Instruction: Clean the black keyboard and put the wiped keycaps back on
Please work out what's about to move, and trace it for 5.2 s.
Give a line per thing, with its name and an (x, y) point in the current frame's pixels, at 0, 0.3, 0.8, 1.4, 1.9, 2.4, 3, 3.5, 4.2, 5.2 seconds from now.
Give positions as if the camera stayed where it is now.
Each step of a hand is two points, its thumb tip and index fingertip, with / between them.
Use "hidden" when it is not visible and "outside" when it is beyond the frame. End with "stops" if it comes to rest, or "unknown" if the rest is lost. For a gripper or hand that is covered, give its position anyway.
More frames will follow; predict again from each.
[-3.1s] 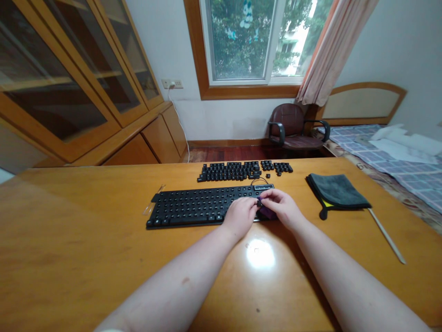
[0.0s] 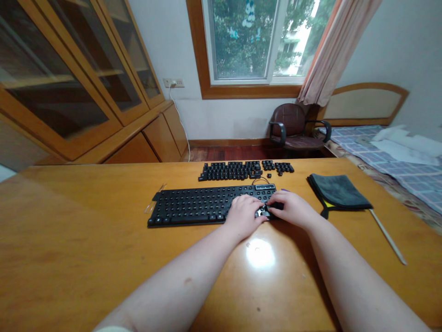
black keycap: (280, 174) (280, 174) (280, 174) (280, 174) (280, 174) (280, 174) (280, 175) (285, 180) (263, 198) (258, 198)
left hand: (268, 220)/(265, 207) (267, 219)/(265, 207) (267, 220)/(265, 207) (267, 220)/(267, 208) (266, 219)/(267, 209) (268, 217)/(265, 206) (267, 215)/(264, 206) (265, 213)/(264, 205) (260, 205)/(264, 199) (257, 202)/(259, 199)
right hand: (271, 210)/(268, 208) (271, 209)/(267, 207) (271, 205)/(269, 208) (270, 207)/(270, 203) (271, 208)/(272, 205) (287, 187)/(287, 185) (279, 178)/(282, 172) (284, 183)/(286, 180) (265, 203)/(264, 198) (276, 191)/(271, 183)

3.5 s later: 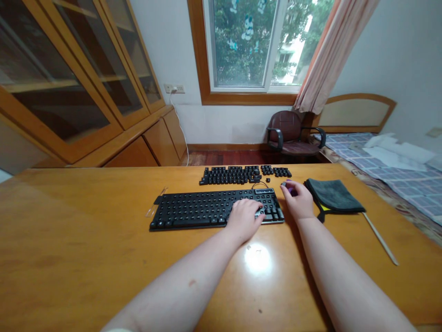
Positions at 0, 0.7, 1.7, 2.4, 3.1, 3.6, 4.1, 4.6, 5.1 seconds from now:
purple cloth: (291, 189) (291, 189) (291, 189) (279, 206) (272, 216) (267, 209) (268, 209) (266, 210) (267, 213)
black keycap: (284, 184) (264, 202) (259, 202) (260, 202) (264, 206) (261, 205) stops
left hand: (265, 217)/(263, 209) (260, 209)/(263, 203) (257, 206)/(259, 203) (258, 206)/(260, 203) (262, 210)/(265, 208) (256, 209)/(261, 207) stops
right hand: (283, 188)/(284, 185) (265, 207)/(264, 202) (275, 196)/(271, 188) (287, 194)/(288, 195) (266, 201)/(266, 201) (260, 212)/(259, 202) (261, 211)/(257, 200) (261, 207)/(259, 209) (262, 207)/(259, 206)

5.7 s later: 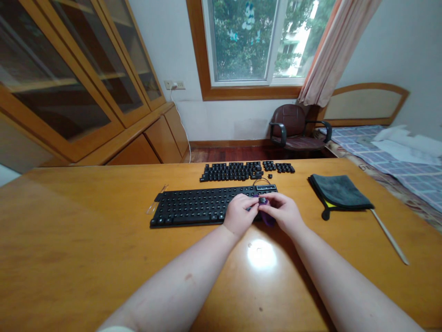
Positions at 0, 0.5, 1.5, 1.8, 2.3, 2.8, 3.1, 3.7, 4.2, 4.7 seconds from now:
right hand: (259, 207)/(259, 198) (261, 207)/(259, 199) (260, 204)/(258, 199) (260, 206)/(259, 202) (261, 205)/(261, 200) (263, 204)/(264, 201) (265, 199)/(265, 197) (265, 199)/(264, 206) (265, 202)/(260, 202) (274, 190)/(269, 192)

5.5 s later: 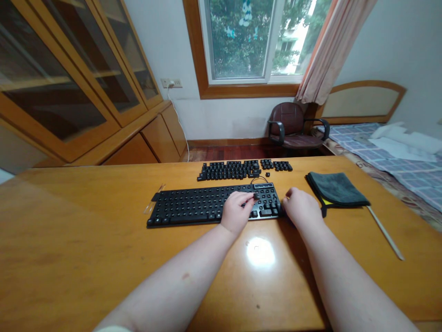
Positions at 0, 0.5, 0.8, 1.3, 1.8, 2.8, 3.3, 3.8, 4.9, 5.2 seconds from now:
black keycap: (256, 196) (260, 199) (260, 203) (259, 205) (258, 205) (259, 206) (261, 207) stops
left hand: (254, 199)/(257, 197) (259, 204)/(261, 203) (256, 206)/(260, 195) (256, 208)/(261, 203) (255, 206)/(260, 201) (257, 208)/(259, 204) stops
right hand: (287, 197)/(286, 198) (262, 203)/(258, 199) (262, 203)/(261, 200) (262, 207)/(260, 206) (263, 206)/(258, 205) (262, 208)/(258, 206) (266, 205)/(262, 206) (265, 207)/(264, 209) (264, 207)/(264, 209) (268, 196)/(266, 198)

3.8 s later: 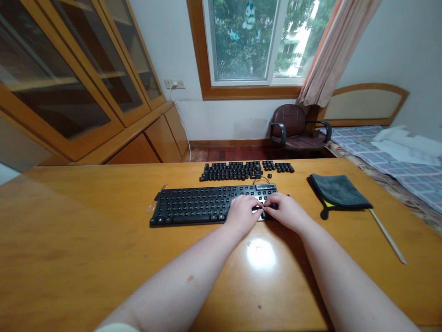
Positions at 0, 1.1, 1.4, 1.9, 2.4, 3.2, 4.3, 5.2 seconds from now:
black keycap: (269, 176) (269, 176) (269, 176) (269, 176) (272, 178) (256, 192) (255, 195) (258, 197)
left hand: (262, 211)/(263, 207) (262, 210)/(262, 209) (261, 209)/(263, 206) (260, 208)/(263, 206) (262, 208)/(267, 206) (252, 198)/(257, 192) (258, 201)/(254, 197) (256, 200)/(259, 197)
right hand: (267, 208)/(266, 210) (266, 208)/(266, 210) (270, 197)/(268, 199) (281, 181)/(279, 176) (273, 178)/(274, 178) (264, 197)/(257, 193) (260, 195)/(258, 193) (268, 188)/(266, 185)

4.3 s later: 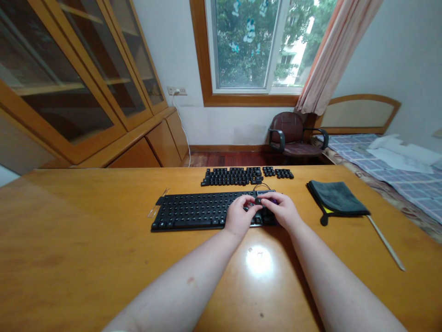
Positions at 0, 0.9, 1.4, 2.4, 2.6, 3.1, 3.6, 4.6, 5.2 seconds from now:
purple cloth: hidden (272, 204) (270, 208) (270, 211) (269, 207) (270, 209) (269, 208) (268, 213) (272, 209)
right hand: (262, 201)/(259, 199) (269, 194)/(267, 191) (264, 199)/(262, 200) (263, 204)/(259, 200) (259, 208)/(259, 201) (260, 209)/(258, 202) (259, 205)/(254, 196) (259, 204)/(258, 201) (256, 204)/(259, 199)

